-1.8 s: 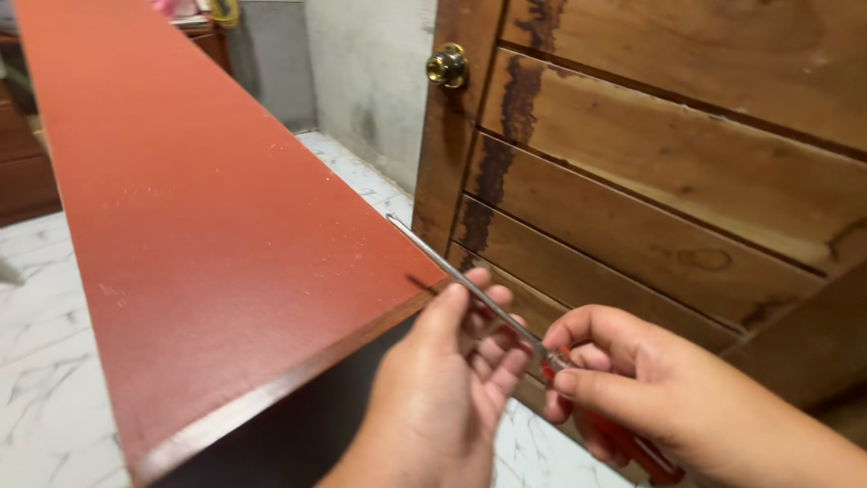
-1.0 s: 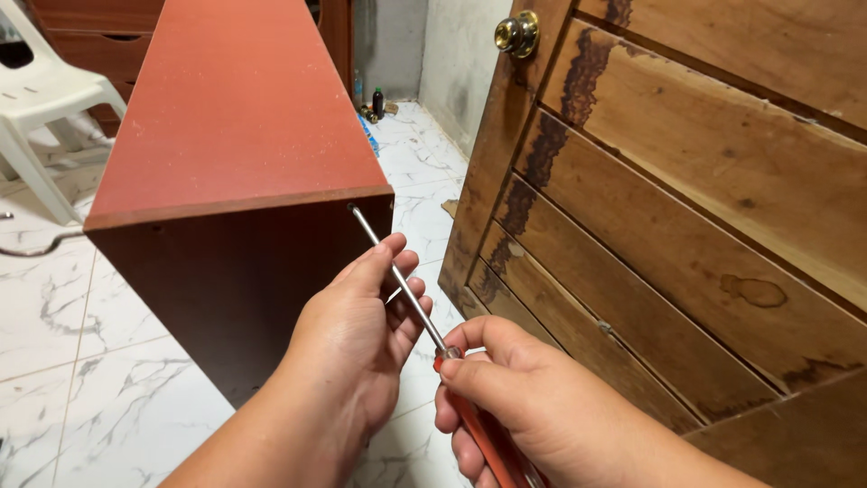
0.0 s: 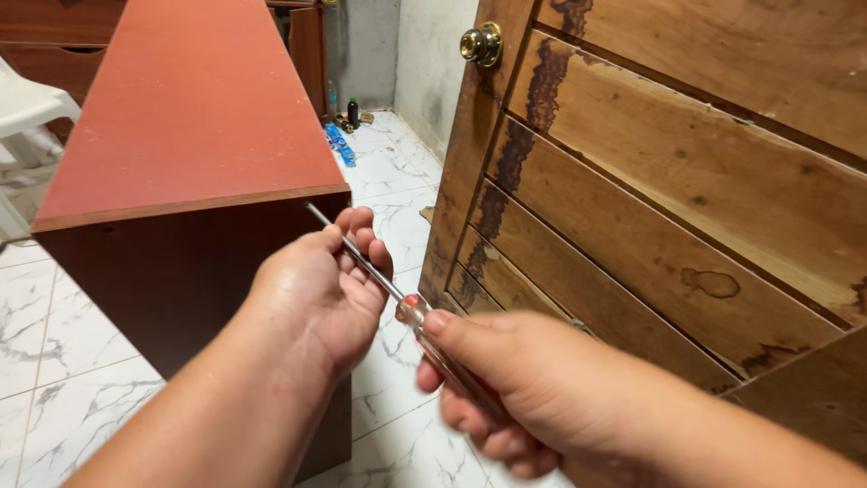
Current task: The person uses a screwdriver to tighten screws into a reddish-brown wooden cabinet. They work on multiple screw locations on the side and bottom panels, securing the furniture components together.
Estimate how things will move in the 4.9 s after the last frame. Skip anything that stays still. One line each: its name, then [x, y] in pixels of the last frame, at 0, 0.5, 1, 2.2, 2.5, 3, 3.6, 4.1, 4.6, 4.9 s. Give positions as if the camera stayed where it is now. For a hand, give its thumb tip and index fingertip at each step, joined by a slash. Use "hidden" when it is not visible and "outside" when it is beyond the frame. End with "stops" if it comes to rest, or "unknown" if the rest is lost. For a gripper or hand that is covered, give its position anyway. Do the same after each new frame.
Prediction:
red-handled screwdriver: [406, 305] [401, 276] [413, 266] [389, 315] [364, 318] [365, 319] [380, 306] [377, 323] stops
left hand: [332, 226]/[360, 218] [325, 216]/[347, 211] [332, 211]/[347, 220] [340, 233]/[346, 242] [324, 227]/[339, 231] [336, 224]/[338, 238] [328, 224]/[331, 235] [330, 227]/[333, 235] [335, 228]/[341, 242] [331, 227]/[331, 234]
right hand: [413, 335]/[415, 401] [443, 311]/[472, 349] [456, 321]/[490, 304] [411, 407]/[455, 392] [414, 380]/[406, 429] [411, 385]/[402, 425] [418, 341]/[402, 404] [412, 341]/[405, 393] [384, 413]/[410, 393] [411, 363]/[394, 396]

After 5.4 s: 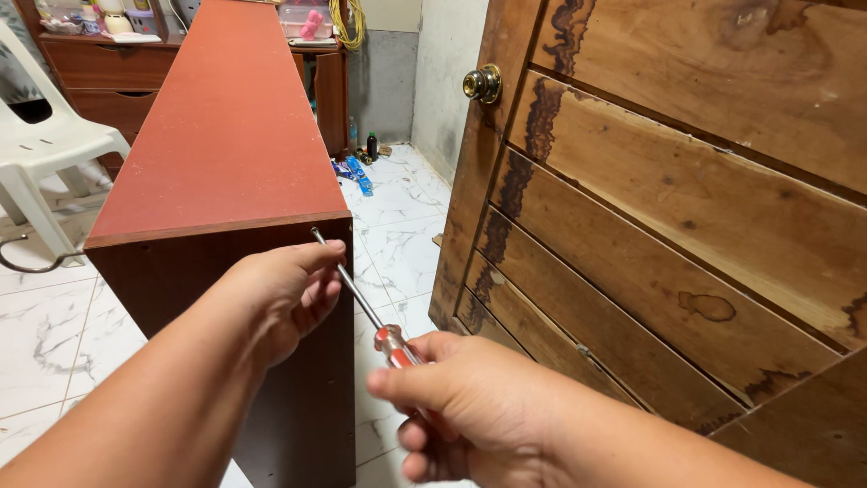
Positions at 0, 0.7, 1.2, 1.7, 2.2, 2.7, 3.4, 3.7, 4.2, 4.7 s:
red-handled screwdriver: [383, 332] [354, 337] [336, 343] [329, 354] [345, 344] [349, 338] [343, 354] [362, 345] [358, 349] [380, 348]
left hand: [337, 243]/[338, 254] [334, 240]/[338, 249] [316, 237]/[337, 236] [314, 242]/[339, 243] [327, 236]/[331, 250] [321, 237]/[338, 244] [315, 244]/[334, 242] [322, 237]/[339, 248] [313, 236]/[334, 244] [310, 229]/[327, 236]
right hand: [372, 378]/[388, 376] [365, 348]/[370, 385] [364, 404]/[348, 435] [344, 392]/[340, 425] [342, 417]/[360, 411] [345, 385]/[358, 393] [347, 413]/[353, 436] [342, 396]/[367, 428] [360, 393]/[379, 415] [390, 353]/[380, 388]

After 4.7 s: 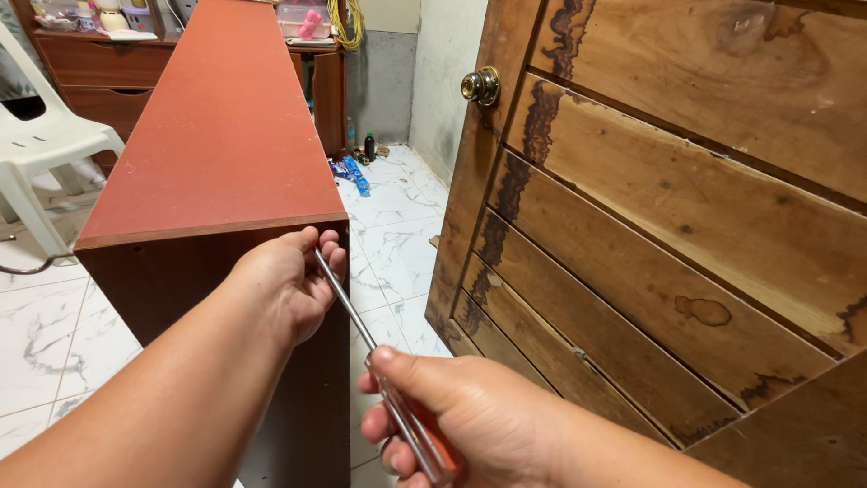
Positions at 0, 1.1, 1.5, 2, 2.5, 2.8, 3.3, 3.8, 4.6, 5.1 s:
red-handled screwdriver: [375, 352] [424, 293] [401, 247] [374, 194] [367, 194] [364, 187] [374, 158] [206, 108] outside outside
dark metal screw: hidden hidden hidden hidden [337, 241] [305, 194] [204, 141] [107, 133] outside hidden
left hand: [306, 230]/[323, 237] [304, 230]/[321, 239] [316, 234]/[333, 244] [328, 240]/[347, 245] [343, 252]/[357, 259] [310, 207]/[324, 224] [208, 151]/[212, 162] [122, 141]/[131, 151] outside outside
right hand: [386, 357]/[375, 393] [410, 319]/[425, 339] [386, 264]/[394, 281] [355, 196]/[364, 219] [347, 202]/[359, 216] [351, 191]/[356, 213] [360, 164]/[379, 168] [198, 119]/[229, 130] outside outside

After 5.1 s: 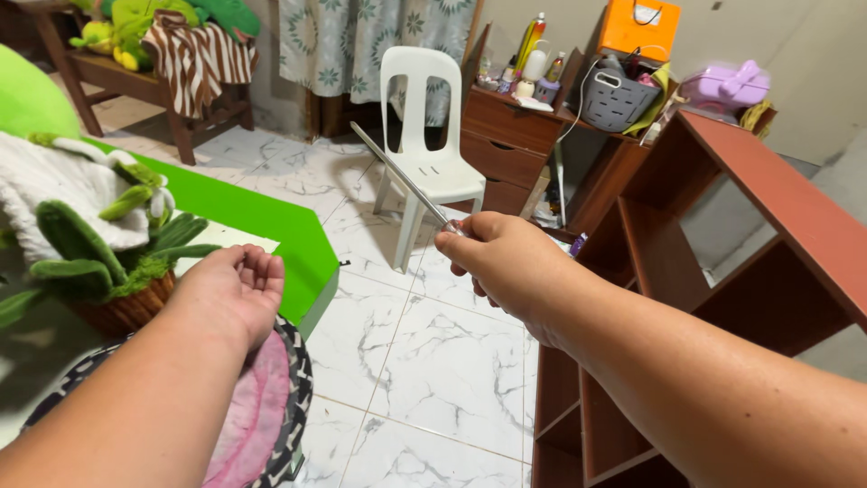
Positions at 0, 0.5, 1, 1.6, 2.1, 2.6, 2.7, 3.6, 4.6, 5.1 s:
red-handled screwdriver: [448, 226] [487, 210] [767, 226] outside outside outside outside [764, 120] [544, 58] [501, 64]
long reddish-brown wooden panel: [820, 224] [820, 224] [820, 224] [820, 224] [863, 201] outside outside [601, 79] [439, 78] [420, 89]
left hand: [243, 248]/[250, 251] [282, 230]/[289, 235] [604, 201]/[606, 210] [757, 238]/[744, 254] [788, 255]/[781, 271] [823, 234]/[827, 252] [810, 219]/[813, 237] [568, 142]/[569, 159] [375, 98]/[386, 102] [357, 120]/[367, 112]
right hand: [432, 236]/[442, 252] [469, 228]/[474, 235] [746, 237]/[744, 251] outside outside outside outside [755, 128]/[772, 138] [536, 66]/[545, 64] [497, 71]/[502, 70]

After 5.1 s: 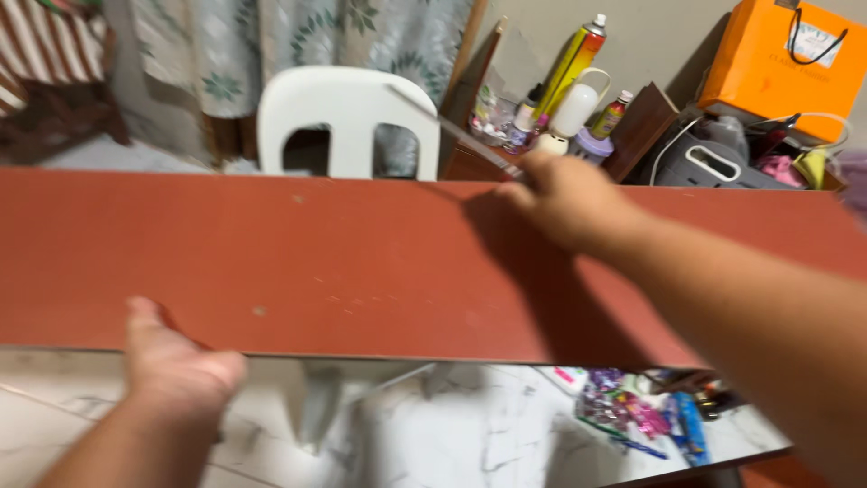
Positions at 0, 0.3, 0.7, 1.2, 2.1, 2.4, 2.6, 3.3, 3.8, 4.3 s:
red-handled screwdriver: [515, 172] [512, 212] [464, 227] [436, 250] [450, 266] [485, 263] [533, 269] outside outside [740, 484]
long reddish-brown wooden panel: [282, 255] [306, 238] [332, 270] [347, 292] [342, 320] [510, 279] stops
left hand: [129, 299]/[179, 261] [198, 288]/[230, 260] [253, 307]/[278, 286] [282, 327]/[298, 330] [327, 317]/[331, 345] [370, 257]/[378, 276] [444, 225]/[455, 241] [723, 446]/[718, 466] outside [744, 473]/outside
right hand: [502, 193]/[516, 181] [514, 231]/[526, 235] [454, 237]/[466, 231] [428, 260]/[438, 260] [440, 274]/[450, 279] [476, 267]/[483, 281] [524, 268]/[523, 283] outside outside outside/[713, 482]

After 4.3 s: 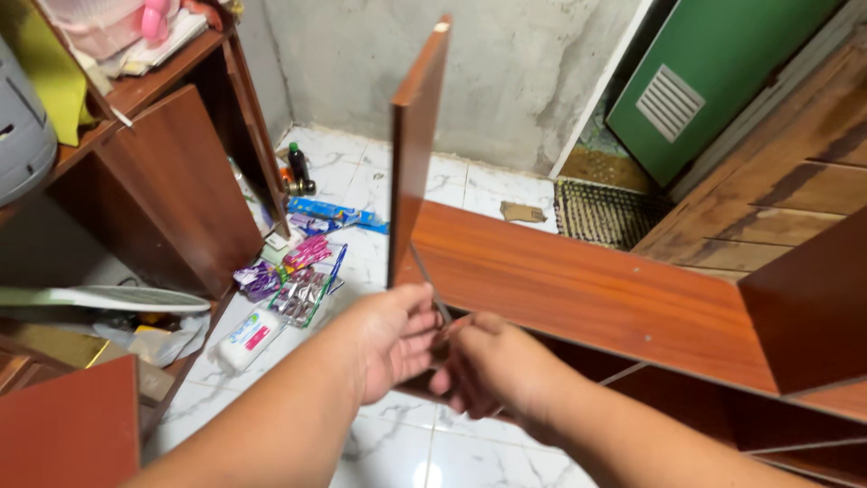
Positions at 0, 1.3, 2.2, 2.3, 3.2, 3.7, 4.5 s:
red-handled screwdriver: [447, 323] [347, 275] [376, 255] [374, 253] [370, 245] stops
left hand: [423, 288]/[435, 305] [351, 279]/[365, 276] [372, 256]/[380, 260] [371, 254]/[380, 258] [364, 242]/[373, 248] [368, 241]/[374, 249] [373, 243]/[380, 251]
right hand: [455, 330]/[443, 345] [388, 254]/[375, 299] [331, 229]/[328, 249] [333, 227]/[326, 243] [333, 222]/[317, 227] stops

